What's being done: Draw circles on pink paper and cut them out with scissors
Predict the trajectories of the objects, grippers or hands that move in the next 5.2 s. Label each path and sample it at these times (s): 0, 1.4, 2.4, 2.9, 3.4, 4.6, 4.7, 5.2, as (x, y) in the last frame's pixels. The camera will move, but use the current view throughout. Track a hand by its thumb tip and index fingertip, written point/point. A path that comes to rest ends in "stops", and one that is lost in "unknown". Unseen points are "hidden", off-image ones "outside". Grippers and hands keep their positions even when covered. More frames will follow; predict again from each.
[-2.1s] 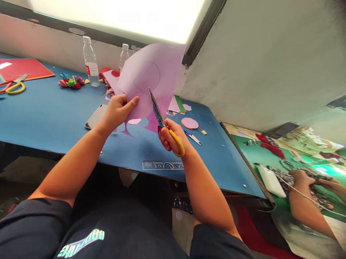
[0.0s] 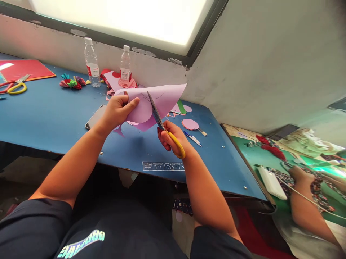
left hand: (143, 101)/(122, 111) (142, 96)/(121, 109) (140, 103)/(120, 110) (138, 101)/(120, 110) (136, 99)/(127, 107) (152, 104)/(140, 116) (153, 106)/(137, 119) (153, 109)/(137, 120)

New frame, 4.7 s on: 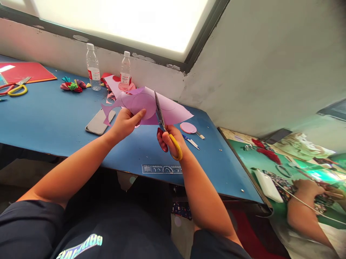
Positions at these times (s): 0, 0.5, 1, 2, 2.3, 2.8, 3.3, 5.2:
pink paper sheet with drawn circles: (149, 107) (150, 107) (149, 107) (149, 106) (150, 107) (150, 107) (151, 108) (157, 110)
left hand: (153, 110)/(137, 122) (153, 112)/(137, 123) (153, 112)/(136, 122) (150, 109)/(137, 121) (149, 107)/(138, 121) (148, 106)/(137, 120) (147, 104)/(135, 117) (142, 100)/(132, 113)

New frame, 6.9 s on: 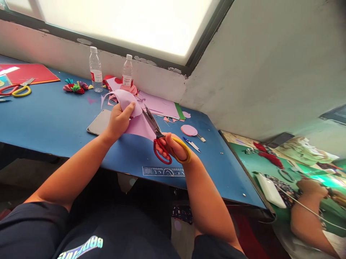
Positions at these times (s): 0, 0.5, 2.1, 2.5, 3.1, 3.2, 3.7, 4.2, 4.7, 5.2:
pink paper sheet with drawn circles: (136, 118) (134, 115) (153, 111) (157, 109) (154, 110) stops
left hand: (138, 99)/(132, 112) (135, 98)/(131, 109) (149, 114)/(144, 117) (149, 117)/(140, 120) (150, 118)/(136, 125) (150, 119)/(136, 125) (152, 121)/(137, 127) (153, 121)/(137, 128) (153, 121)/(137, 128) (152, 117)/(137, 126)
right hand: (166, 132)/(164, 148) (166, 135)/(163, 149) (161, 140)/(158, 141) unknown

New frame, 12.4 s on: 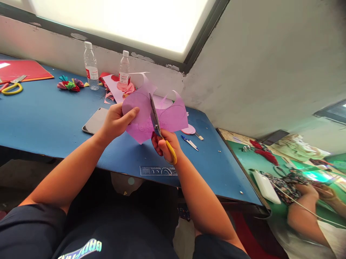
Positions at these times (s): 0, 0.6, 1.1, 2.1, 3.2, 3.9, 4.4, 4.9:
pink paper sheet with drawn circles: (148, 115) (147, 111) (146, 114) (145, 112) (142, 112) stops
left hand: (145, 111)/(125, 120) (146, 109)/(126, 120) (146, 115)/(126, 123) (145, 107)/(125, 121) (144, 107)/(131, 116) (146, 113)/(131, 121) stops

